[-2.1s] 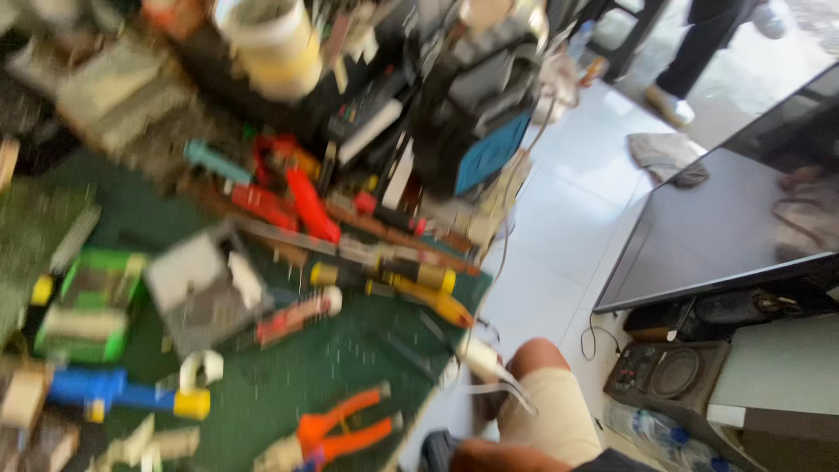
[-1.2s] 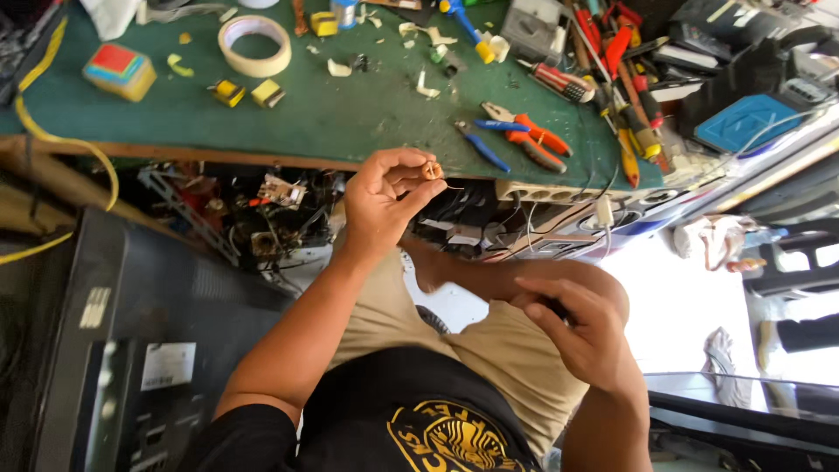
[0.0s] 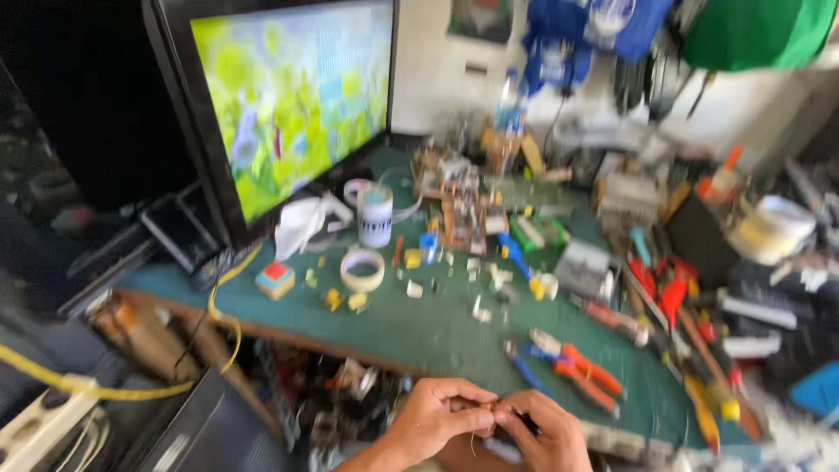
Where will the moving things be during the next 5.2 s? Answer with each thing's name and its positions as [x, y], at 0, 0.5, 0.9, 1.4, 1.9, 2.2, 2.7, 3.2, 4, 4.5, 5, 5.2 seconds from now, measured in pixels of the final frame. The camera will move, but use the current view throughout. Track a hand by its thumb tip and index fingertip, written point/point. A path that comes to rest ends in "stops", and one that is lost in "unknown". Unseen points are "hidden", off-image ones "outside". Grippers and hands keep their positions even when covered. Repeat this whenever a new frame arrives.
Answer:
small toroid coil with copper wire: [488, 409] [495, 310] [499, 254] [506, 250] [507, 254] [501, 252] [499, 250] [503, 252] [504, 253] [506, 244] [490, 245] [498, 252]
black tweezers: [526, 422] [543, 241] [541, 254] [537, 256] [537, 258] [538, 261] [541, 254] [541, 258] [543, 251] [545, 255] [547, 258] [566, 251]
left hand: [491, 418]/[496, 402] [513, 244]/[512, 236] [496, 258]/[498, 253] [502, 255]/[495, 248] [508, 259]/[501, 247] [506, 269]/[502, 250] [501, 258]/[498, 240] [501, 258]/[503, 243] [503, 259]/[501, 243] [506, 253]/[503, 234] [493, 253]/[490, 237] [496, 256]/[505, 241]
right hand: [502, 413]/[500, 415] [524, 238]/[522, 238] [518, 248]/[521, 245] [515, 252]/[518, 249] [516, 259]/[521, 258] [520, 265]/[522, 267] [517, 260]/[520, 252] [516, 253]/[519, 250] [516, 251]/[519, 237] [513, 262]/[519, 246] [532, 262]/[532, 269] [547, 255]/[547, 256]

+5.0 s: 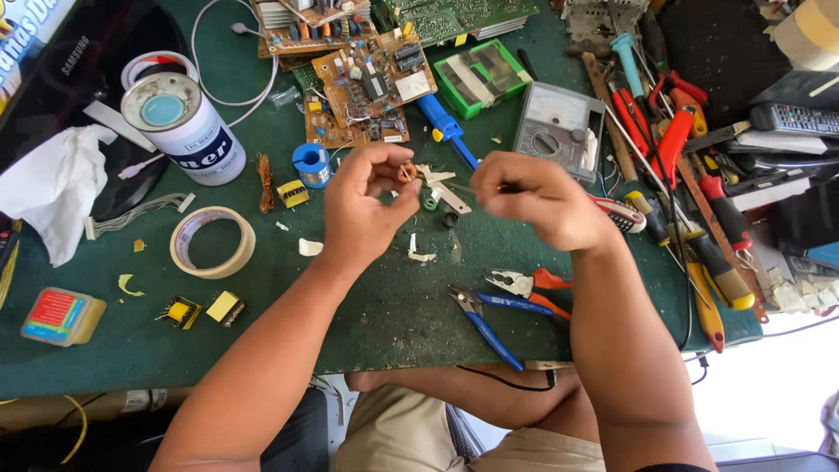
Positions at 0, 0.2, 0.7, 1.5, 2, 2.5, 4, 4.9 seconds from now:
small toroid coil with copper wire: [408, 172] [423, 186] [412, 167] [490, 425] [509, 399] [500, 378] [463, 378] [484, 343]
black tweezers: [509, 189] [540, 165] [545, 264] [555, 431] [558, 400] [554, 385] hidden hidden
left hand: [417, 185]/[404, 157] [423, 190]/[432, 167] [409, 187]/[406, 159] [496, 445]/[485, 409] [516, 420]/[499, 373] [507, 396]/[495, 357] [467, 386]/[457, 356] [484, 358]/[467, 340]
right hand: [485, 201]/[487, 211] [508, 179]/[508, 177] [549, 54]/[521, 60] [510, 426]/[516, 420] [516, 397]/[521, 391] [517, 372]/[517, 373] [559, 406]/[543, 397] [539, 414]/[554, 403]

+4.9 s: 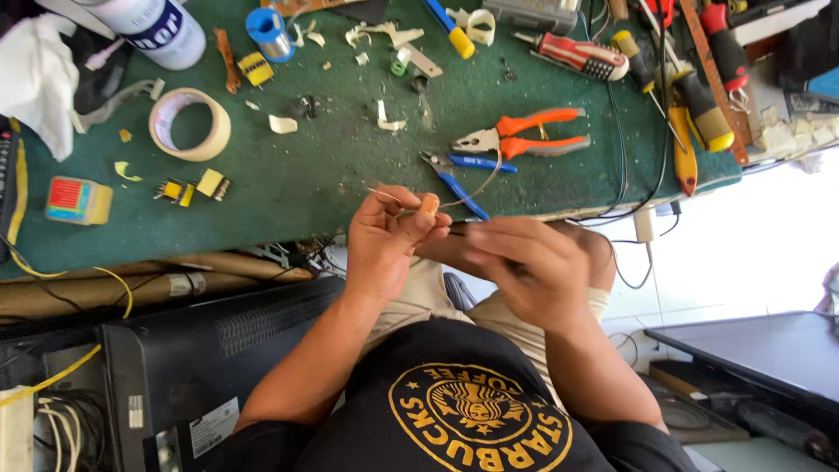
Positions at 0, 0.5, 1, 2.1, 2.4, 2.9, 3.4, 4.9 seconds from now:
small toroid coil with copper wire: [429, 205] [442, 223] [436, 222] [414, 212] [412, 211] [430, 229] [430, 228] hidden
left hand: [428, 217]/[414, 203] [449, 240]/[423, 195] [441, 240]/[412, 193] [411, 225]/[407, 197] [414, 222]/[404, 206] [439, 244]/[419, 213] [436, 244]/[411, 203] [430, 274]/[431, 267]
right hand: [462, 254]/[470, 241] [465, 229]/[453, 228] [470, 234]/[463, 229] [511, 248]/[512, 243] [580, 232]/[589, 232] [465, 241]/[453, 247] [476, 241]/[462, 234] [474, 275]/[459, 266]

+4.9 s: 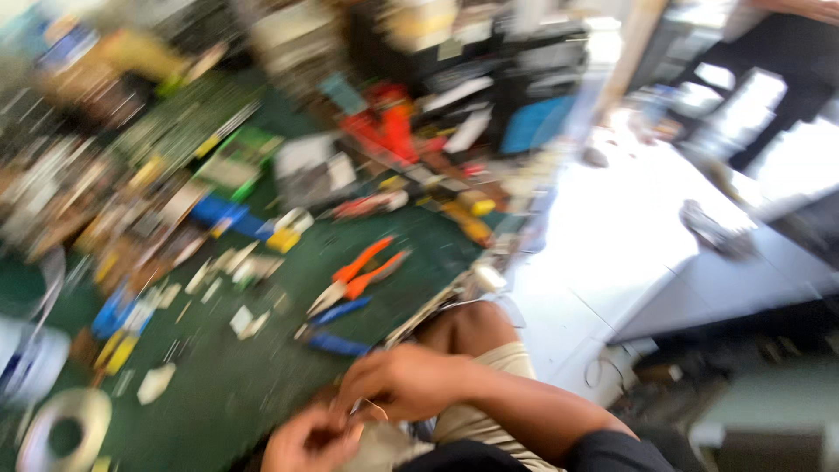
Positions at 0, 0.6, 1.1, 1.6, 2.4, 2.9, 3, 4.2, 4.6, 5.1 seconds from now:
small toroid coil with copper wire: hidden hidden hidden hidden [327, 397] [334, 414] [318, 420] [299, 406] [322, 407] [322, 406]
right hand: [354, 412]/[338, 412] [378, 360]/[378, 356] [364, 420]/[348, 413] [358, 401]/[338, 412] [346, 400]/[333, 396] [333, 397]/[331, 396] [344, 373]/[349, 378] [412, 329]/[417, 341] [331, 406]/[332, 401] [337, 406]/[337, 404]

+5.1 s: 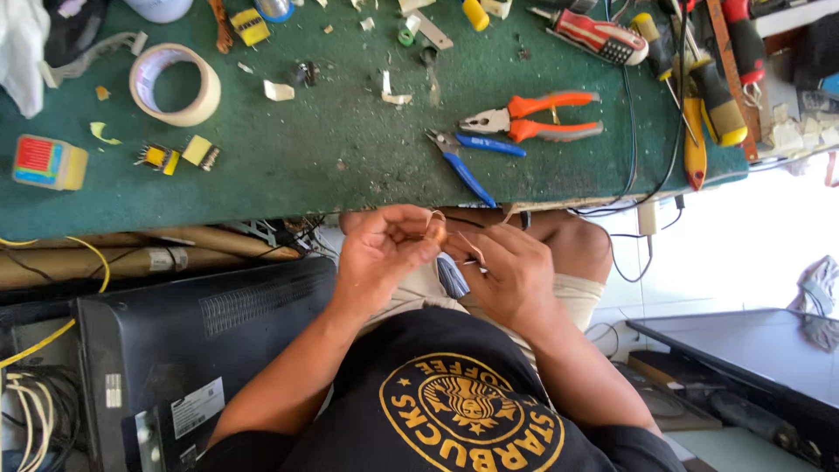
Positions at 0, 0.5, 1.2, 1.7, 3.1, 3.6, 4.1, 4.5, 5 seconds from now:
small toroid coil with copper wire: [437, 232] [433, 236] [407, 242] [399, 207] [420, 231] [438, 241] [436, 272] [380, 215] [429, 232]
black tweezers: hidden hidden hidden [601, 261] [477, 235] hidden hidden hidden hidden
left hand: [437, 247]/[423, 209] [433, 246]/[428, 224] [404, 243]/[407, 220] [392, 219]/[390, 203] [425, 245]/[417, 222] [435, 251]/[429, 231] [437, 279]/[438, 261] [372, 223]/[373, 202] [427, 242]/[422, 213]
right hand: [457, 245]/[458, 243] [453, 247]/[453, 234] [589, 231]/[584, 224] [642, 227]/[633, 220] [467, 241]/[457, 231] [469, 251]/[466, 246] [480, 234]/[472, 232] [598, 214]/[592, 199] [465, 247]/[456, 238]

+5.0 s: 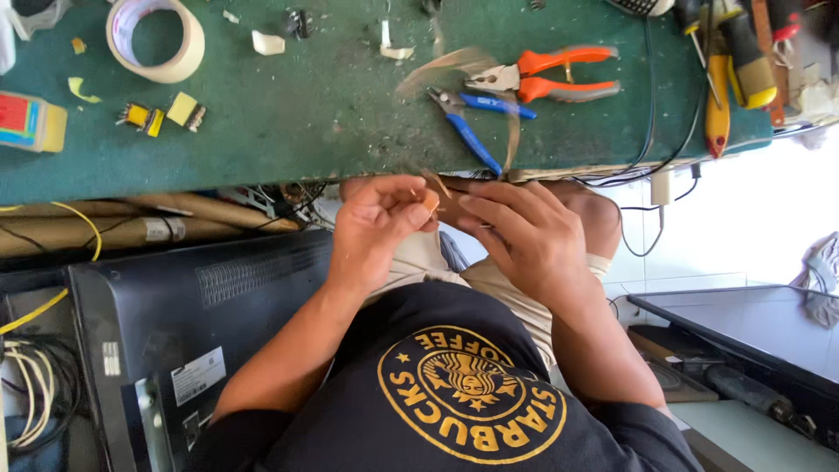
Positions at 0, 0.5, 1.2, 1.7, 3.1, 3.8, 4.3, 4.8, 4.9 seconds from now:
small toroid coil with copper wire: [430, 201] [420, 204] [436, 217] [409, 207] [366, 178] [418, 218] [436, 238] [432, 227] [428, 218]
left hand: [428, 211]/[423, 181] [424, 218]/[414, 196] [430, 224]/[422, 210] [411, 217]/[407, 201] [354, 187]/[354, 170] [429, 232]/[411, 202] [437, 248]/[430, 220] [436, 237]/[429, 212] [429, 230]/[422, 206]
right hand: [469, 216]/[459, 206] [467, 216]/[464, 207] [462, 222]/[456, 214] [467, 228]/[457, 214] [655, 180]/[649, 166] [465, 241]/[451, 224] [463, 218]/[454, 224] [462, 212]/[449, 212] [457, 215]/[445, 197]

